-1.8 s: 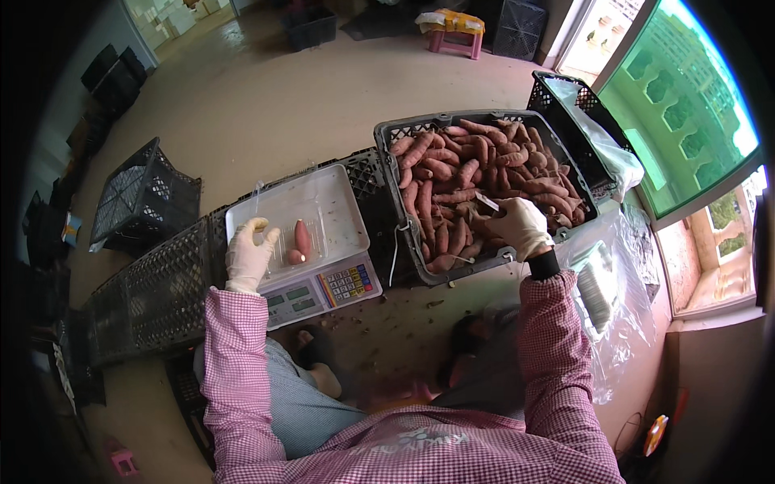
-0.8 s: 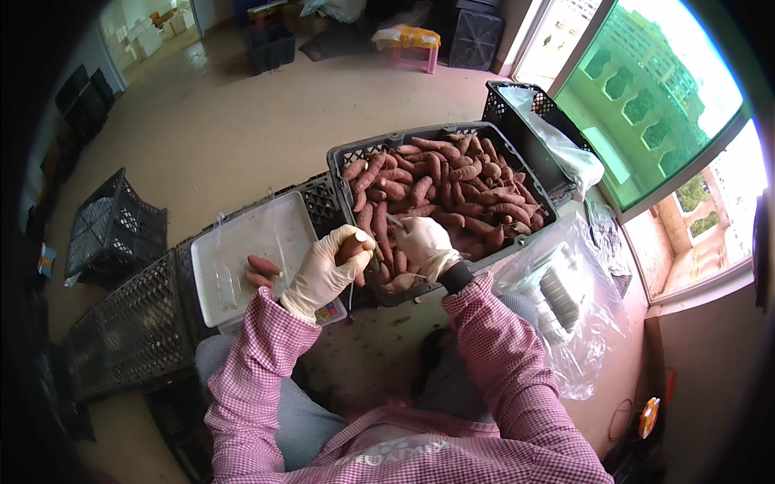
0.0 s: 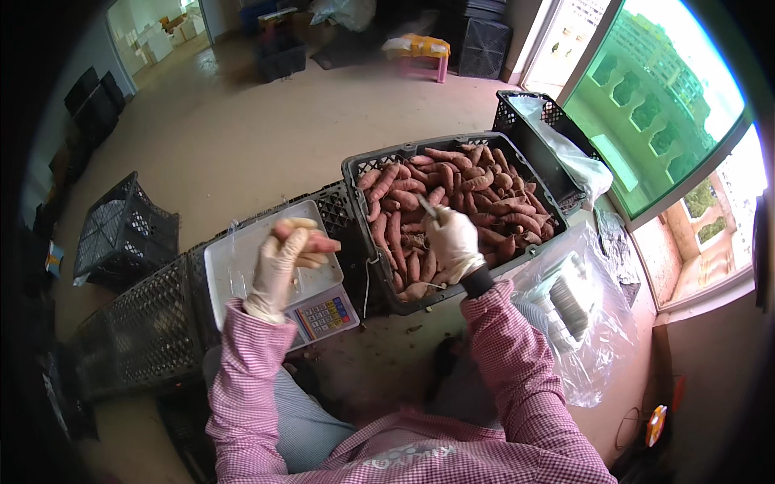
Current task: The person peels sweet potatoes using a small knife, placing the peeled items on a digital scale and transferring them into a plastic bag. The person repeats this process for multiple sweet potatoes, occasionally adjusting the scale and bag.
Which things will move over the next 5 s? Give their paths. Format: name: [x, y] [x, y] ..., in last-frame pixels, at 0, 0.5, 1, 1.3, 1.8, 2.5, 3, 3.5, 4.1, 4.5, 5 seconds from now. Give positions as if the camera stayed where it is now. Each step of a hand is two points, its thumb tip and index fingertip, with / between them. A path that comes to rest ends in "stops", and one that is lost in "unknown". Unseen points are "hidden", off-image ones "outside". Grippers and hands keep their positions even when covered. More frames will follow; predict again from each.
small knife: [427, 207] [475, 220] [422, 231] [407, 245] [379, 269] [399, 237] [448, 212] [451, 224] [402, 247] stops
small slender sweet potato: [308, 238] [275, 265] [248, 288] [248, 288] [248, 288] [248, 288] hidden hidden hidden hidden hidden
tapered reddish sweet potato: hidden hidden [393, 243] [381, 252] [360, 266] [358, 248] [263, 238] [256, 276] stops
short reddish sweet potato: hidden hidden hidden hidden hidden hidden hidden hidden [358, 237] [371, 270] [351, 260]
left hand: [295, 232]/[305, 231] [249, 274]/[234, 268] [341, 250]/[339, 265] [334, 244]/[344, 265] [374, 268]/[369, 254] [346, 251]/[358, 235] [267, 249]/[271, 231] [264, 288]/[256, 258] [368, 247]/[378, 238] [389, 269]/[385, 263] [371, 259]/[354, 255]
right hand: [426, 215]/[429, 217] [483, 233]/[490, 227] [396, 258]/[398, 243] [375, 271]/[382, 245] [391, 272]/[382, 259] [396, 246]/[394, 237] [445, 223]/[450, 221] [458, 235]/[466, 231] [391, 255]/[381, 253] [399, 259]/[397, 247] [390, 250]/[387, 250]

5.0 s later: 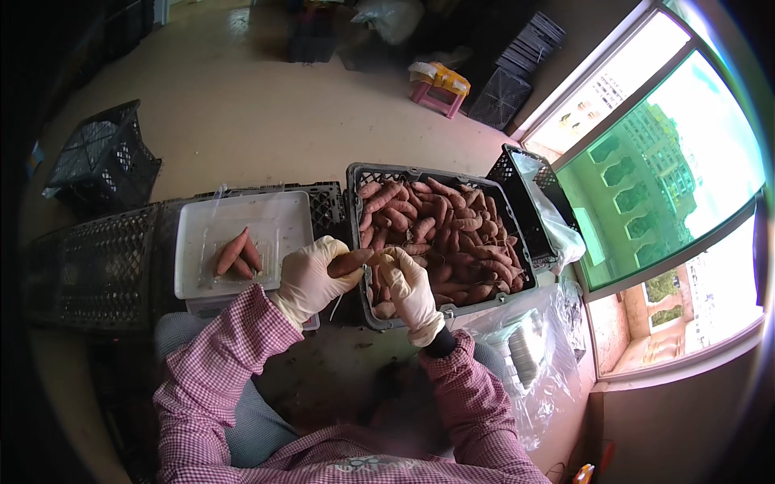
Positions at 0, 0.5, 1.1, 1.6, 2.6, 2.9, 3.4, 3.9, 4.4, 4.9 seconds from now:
small knife: [385, 267] [388, 264] [364, 266] [362, 266] [356, 266] [353, 273] [386, 249] [412, 237] [434, 227] [389, 213]
short reddish sweet potato: [349, 263] [346, 267] [334, 258] [239, 218] [211, 251] stops
reddish sweet potato: hidden hidden hidden hidden [339, 255] [343, 275] [338, 251] [348, 262] [223, 241] [227, 244]
left hand: [361, 268]/[346, 259] [355, 276]/[344, 259] [338, 244]/[346, 254] [249, 227]/[235, 218] [357, 270]/[354, 246] [352, 283]/[353, 261] [342, 255]/[350, 236] [350, 268]/[362, 246] [231, 252]/[220, 230] [225, 238]/[222, 232]
right hand: [381, 263]/[375, 263] [375, 273]/[372, 270] [372, 275]/[372, 258] [435, 248]/[432, 246] [351, 278]/[361, 261] [366, 279]/[367, 267] [385, 256]/[386, 252] [384, 258]/[382, 264] [431, 235]/[429, 237] [394, 226]/[400, 213]

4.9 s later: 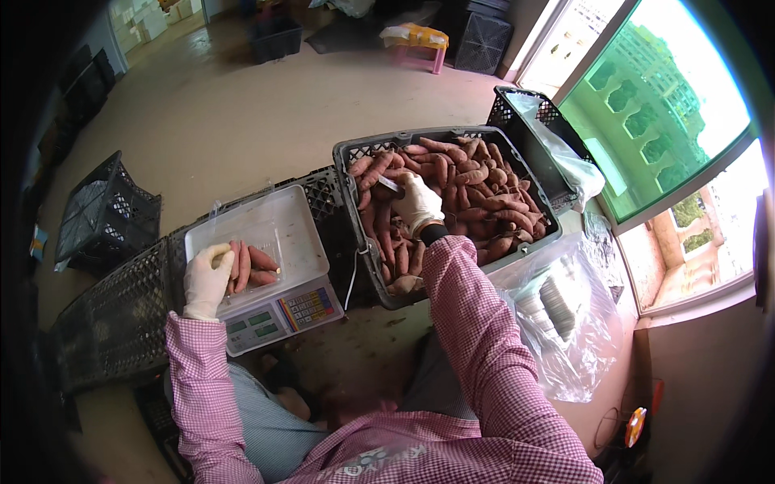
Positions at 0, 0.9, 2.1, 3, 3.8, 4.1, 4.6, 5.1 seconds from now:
small knife: [389, 184] [354, 260] [399, 219] [391, 178] [388, 249] [382, 254] [377, 240] [383, 210]
plump sweet potato: [385, 192] [333, 266] [334, 253] hidden [252, 268] stops
slender reddish sweet potato: hidden hidden hidden [397, 167] [343, 253] [357, 269] [326, 242] [247, 228]
left hand: [229, 255]/[226, 249] [350, 273]/[350, 253] [349, 264]/[344, 227] [290, 274]/[288, 250] [366, 253]/[364, 246] [374, 269]/[376, 260] [332, 236]/[338, 226] [265, 232]/[260, 216]
right hand: [397, 196]/[400, 181] [373, 259]/[367, 249] [365, 233]/[362, 227] [391, 188]/[405, 181] [396, 258]/[386, 252] [385, 255]/[383, 245] [384, 244]/[374, 235] [429, 198]/[421, 200]

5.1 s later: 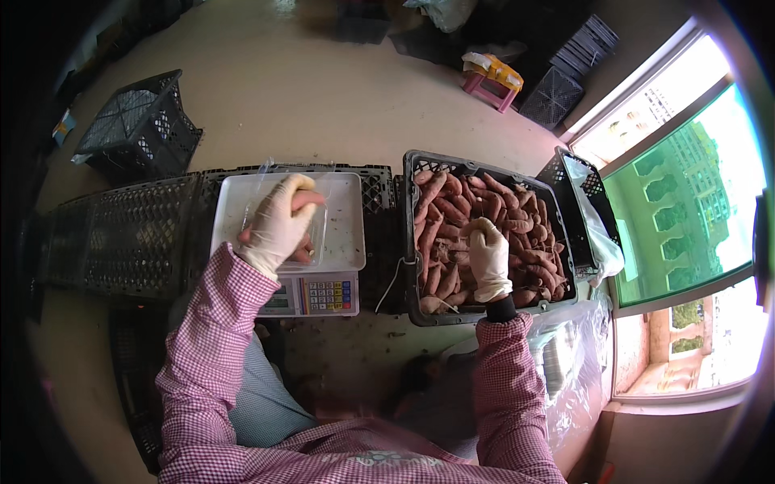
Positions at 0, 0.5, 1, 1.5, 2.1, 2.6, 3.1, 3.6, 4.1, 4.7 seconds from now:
small knife: [428, 226] [431, 207] [451, 213] hidden hidden [415, 273] [422, 265] [429, 258] [411, 254] [423, 246]
slender reddish sweet potato: [303, 200] [286, 227] [277, 228] stops
thick reddish sweet potato: hidden hidden hidden [444, 211] [389, 236] [371, 225] [378, 234] [380, 231] [392, 277] [392, 245]
left hand: [312, 209]/[312, 191] [293, 235]/[296, 211] [348, 259]/[359, 245] [369, 258]/[372, 249] [397, 240]/[408, 237] [369, 215]/[384, 222] [371, 223]/[388, 232] [385, 235]/[391, 237] [402, 284]/[402, 269] [388, 242]/[399, 228]
right hand: [474, 230]/[465, 229] [428, 209]/[435, 214] [443, 221]/[454, 221] [454, 216]/[451, 216] [420, 251]/[418, 231] [401, 280]/[404, 276] [396, 266]/[394, 261] [410, 260]/[408, 258] [410, 260]/[411, 259] [417, 246]/[413, 243]

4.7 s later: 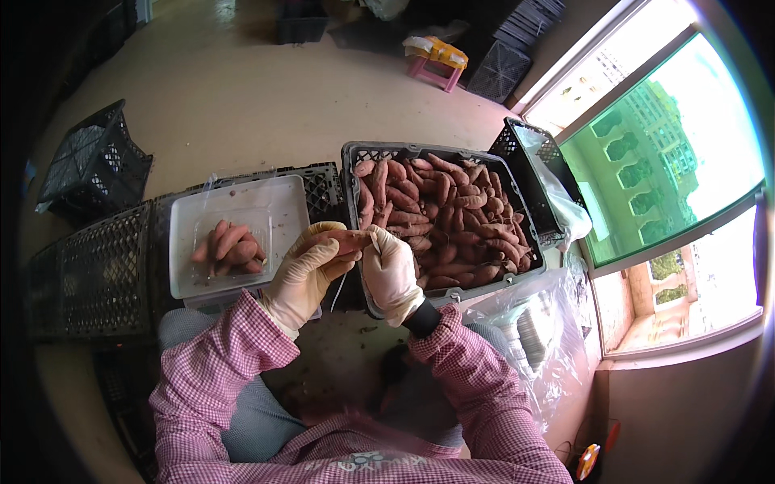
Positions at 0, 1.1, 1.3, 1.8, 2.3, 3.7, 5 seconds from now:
small knife: [373, 240] [377, 216] [377, 212] [362, 270] hidden [385, 243] [391, 172]
thick reddish sweet potato: [335, 243] [260, 236] [251, 233] stops
long reddish sweet potato: [379, 184] [381, 179] [356, 188] [340, 268] [340, 266] [336, 240] [191, 235]
left hand: [330, 241]/[342, 225] [268, 256]/[270, 231] [296, 248]/[295, 228] [357, 283]/[351, 253] [356, 273]/[353, 250] [340, 252]/[346, 227] [210, 216]/[209, 209]
right hand: [367, 241]/[362, 238] [371, 185]/[369, 188] [354, 216]/[359, 201] [368, 272]/[362, 259] [389, 241]/[382, 237] [351, 253]/[347, 253] [380, 175]/[384, 171]

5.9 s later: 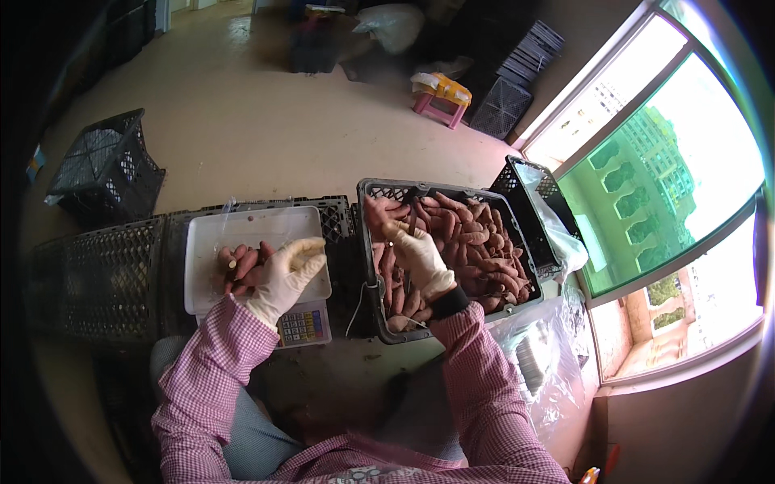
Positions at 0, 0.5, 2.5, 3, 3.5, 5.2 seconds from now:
small knife: [412, 224] [379, 290] [456, 245] [425, 199] [446, 216] [393, 289]
stubby reddish sweet potato: [378, 217] [350, 274] hidden hidden hidden hidden
left hand: [322, 259]/[321, 246] [348, 266]/[363, 270] [289, 309]/[290, 273] [336, 340]/[347, 319] [331, 334]/[341, 315] [339, 258]/[338, 276]
right hand: [390, 227]/[381, 227] [379, 293]/[379, 279] [451, 249]/[452, 249] [427, 204]/[430, 204] [448, 220]/[451, 221] [399, 294]/[401, 285]

